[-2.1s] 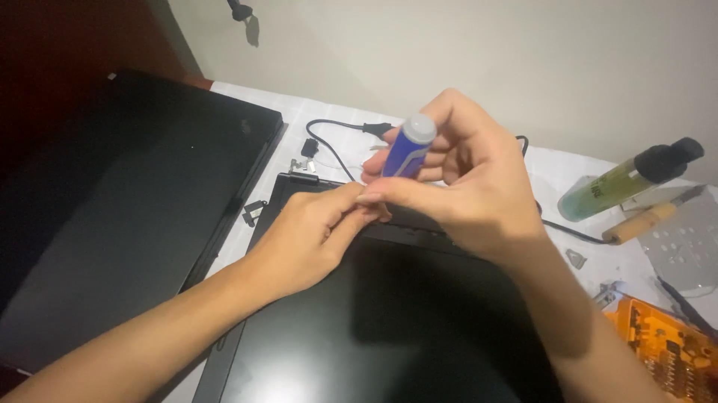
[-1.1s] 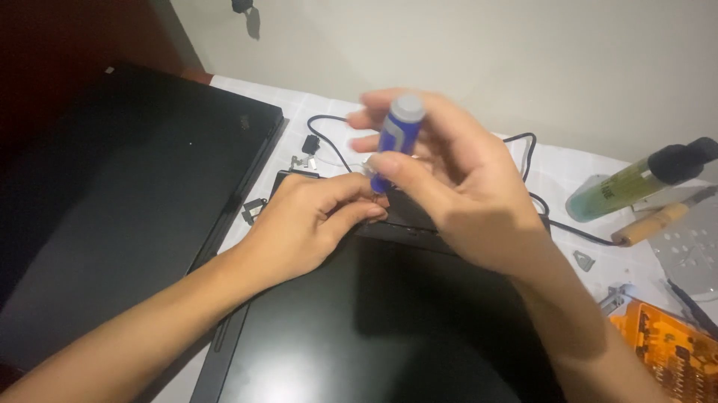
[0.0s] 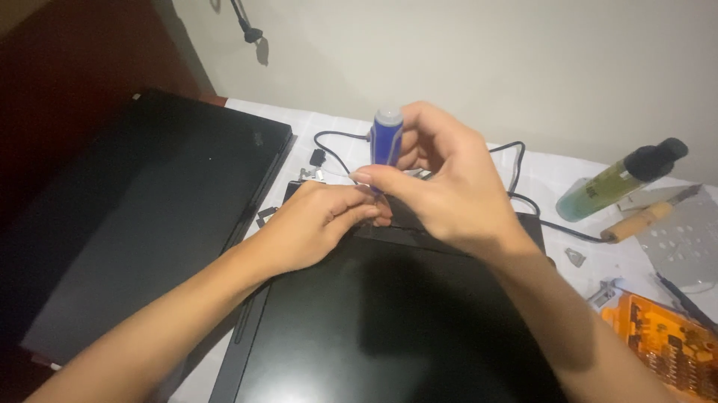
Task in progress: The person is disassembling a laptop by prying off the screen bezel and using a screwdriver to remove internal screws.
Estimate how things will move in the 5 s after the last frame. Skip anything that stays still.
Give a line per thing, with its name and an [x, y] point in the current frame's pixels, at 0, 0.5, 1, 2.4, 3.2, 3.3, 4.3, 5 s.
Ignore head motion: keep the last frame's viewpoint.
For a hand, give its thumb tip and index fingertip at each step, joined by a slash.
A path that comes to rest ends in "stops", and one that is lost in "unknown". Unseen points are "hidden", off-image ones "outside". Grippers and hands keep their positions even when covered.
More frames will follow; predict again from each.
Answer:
blue and gray screwdriver: [385, 152] [384, 151] [384, 153] [660, 314] [639, 327] [634, 323] [555, 233] [334, 183]
left hand: [375, 207]/[385, 217] [379, 209]/[385, 208] [378, 207]/[384, 212] [392, 237]/[382, 226] [388, 236]/[379, 223] [389, 234]/[378, 223] [361, 180]/[355, 179] [298, 205]/[305, 211]
right hand: [358, 173]/[376, 151] [348, 176]/[381, 142] [362, 151]/[368, 100] [648, 308]/[658, 301] [674, 358]/[647, 321] [656, 351]/[650, 321] [491, 243]/[517, 242] [323, 196]/[323, 193]

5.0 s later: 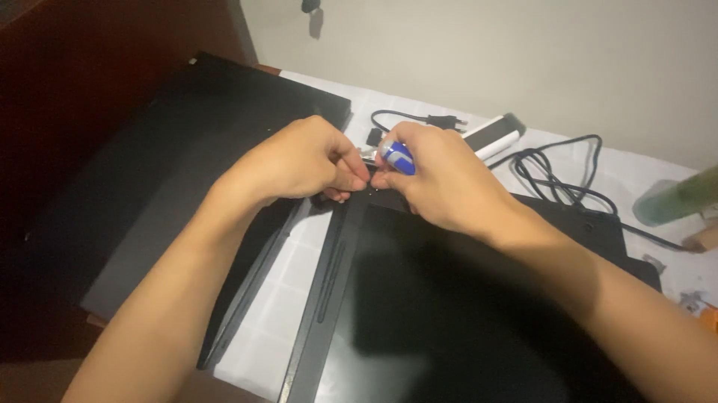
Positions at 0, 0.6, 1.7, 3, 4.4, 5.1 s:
blue and gray screwdriver: [399, 160] [390, 166] [389, 172] [422, 48] [377, 81] [380, 92]
left hand: [357, 181]/[363, 189] [358, 186]/[361, 190] [361, 159]/[366, 163] [405, 180]/[409, 165] [385, 149]/[369, 157] [386, 159]/[371, 167]
right hand: [386, 174]/[387, 170] [389, 178]/[383, 171] [375, 183]/[375, 174] [376, 11]/[385, 40] [347, 23]/[351, 29] [392, 22]/[339, 25]

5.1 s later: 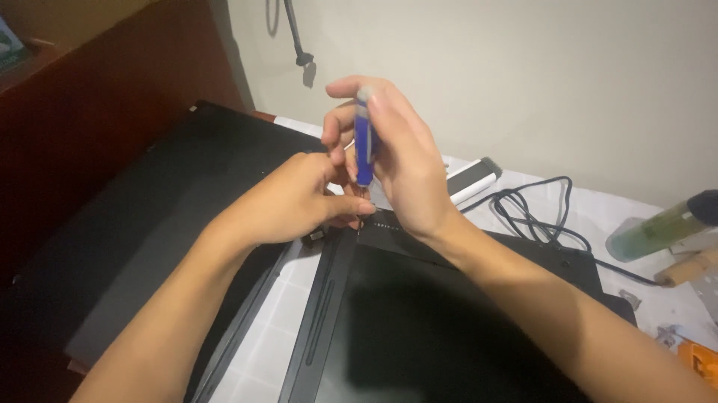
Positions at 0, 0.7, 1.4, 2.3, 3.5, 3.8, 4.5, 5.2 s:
blue and gray screwdriver: [365, 151] [379, 166] [366, 158] [382, 169] [370, 163] [380, 160] [389, 161] [378, 151]
left hand: [372, 206]/[359, 213] [375, 224]/[369, 226] [369, 223]/[375, 230] [400, 200]/[388, 190] [393, 196]/[343, 209] [392, 193]/[382, 192] [388, 191]/[394, 204] [379, 191]/[395, 170]
right hand: [374, 97]/[328, 94] [391, 159]/[359, 106] [371, 158]/[358, 86] [370, 139]/[355, 119] [369, 151]/[353, 113] [380, 144]/[363, 112] [393, 144]/[375, 101] [374, 147]/[373, 77]

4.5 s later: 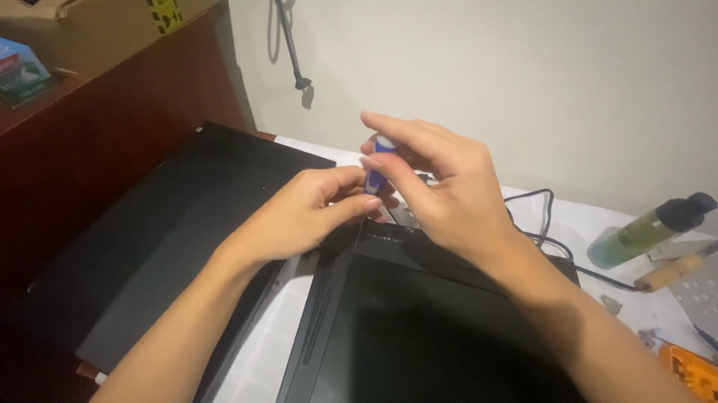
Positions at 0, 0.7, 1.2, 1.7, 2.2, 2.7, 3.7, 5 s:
blue and gray screwdriver: [377, 172] [368, 164] [375, 167] [368, 173] [386, 171] [384, 171] [430, 192] outside
black Dell laptop screen panel: [451, 358] [451, 358] [451, 358] [451, 358] [451, 358] [451, 358] [451, 358] [433, 377]
left hand: [377, 199]/[383, 211] [370, 200]/[384, 181] [369, 210]/[389, 212] [380, 213]/[393, 218] [373, 213]/[388, 213] [386, 218]/[396, 191] [402, 223]/[410, 198] [438, 257]/[402, 247]
right hand: [379, 158]/[364, 121] [364, 160]/[362, 101] [351, 171]/[341, 131] [361, 165]/[343, 127] [353, 173]/[372, 170] [344, 160]/[367, 167] [416, 204]/[406, 146] outside/[679, 275]

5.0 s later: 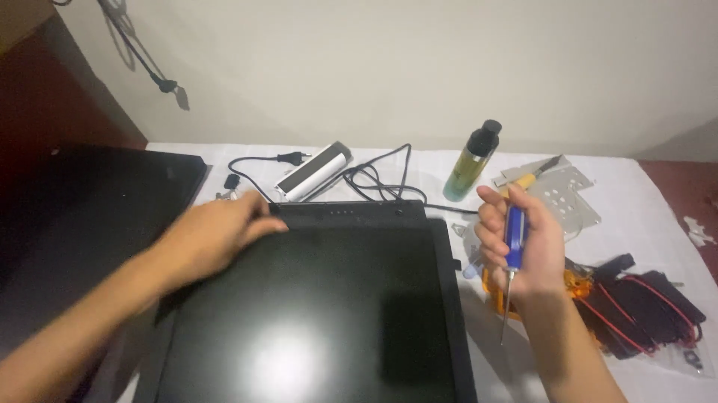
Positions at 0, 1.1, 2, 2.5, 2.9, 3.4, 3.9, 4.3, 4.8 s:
blue and gray screwdriver: [514, 249] [516, 247] [602, 234] [618, 216] [615, 215] [607, 217] [586, 244] [609, 225] [605, 227]
black Dell laptop screen panel: [305, 325] [261, 251] [326, 214] stops
left hand: [282, 220]/[260, 219] [385, 288]/[386, 238] [453, 263]/[459, 271] [492, 259]/[481, 267] [489, 246]/[490, 250] [524, 258]/[524, 260] [540, 272]/[538, 270] [526, 262]/[504, 256] [504, 249]/[496, 244]
right hand: [512, 188]/[477, 190] [505, 183]/[479, 216] [598, 187]/[577, 220] [592, 183]/[571, 210] [589, 183]/[572, 212] [587, 183]/[564, 208] [595, 196]/[573, 205] [609, 178]/[583, 201] [602, 177]/[574, 210]

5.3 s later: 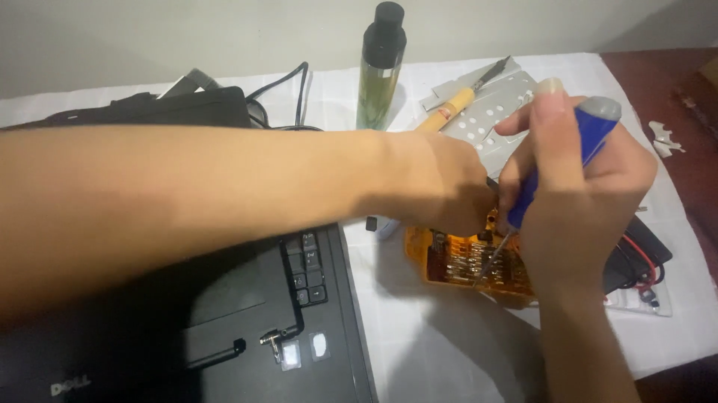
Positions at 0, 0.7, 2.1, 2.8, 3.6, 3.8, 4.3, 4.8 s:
blue and gray screwdriver: [550, 174] [426, 266] [409, 252] [403, 253] [393, 277] [401, 272] [394, 229] [261, 209]
black Dell laptop screen panel: [135, 280] [135, 280] [135, 280] [135, 280] [135, 280] [135, 280] outside outside
left hand: [470, 212]/[443, 226] [312, 250]/[315, 245] [291, 258]/[310, 247] [286, 259]/[316, 249] [258, 333]/[261, 336] [256, 353]/[272, 356] [296, 402]/[290, 385] [282, 338]/[263, 318]
right hand: [551, 88]/[503, 167] [355, 241]/[361, 216] [342, 241]/[360, 214] [339, 246]/[349, 221] [331, 235]/[332, 255] [356, 197]/[344, 228] [397, 98]/[353, 167] [233, 193]/[234, 166]

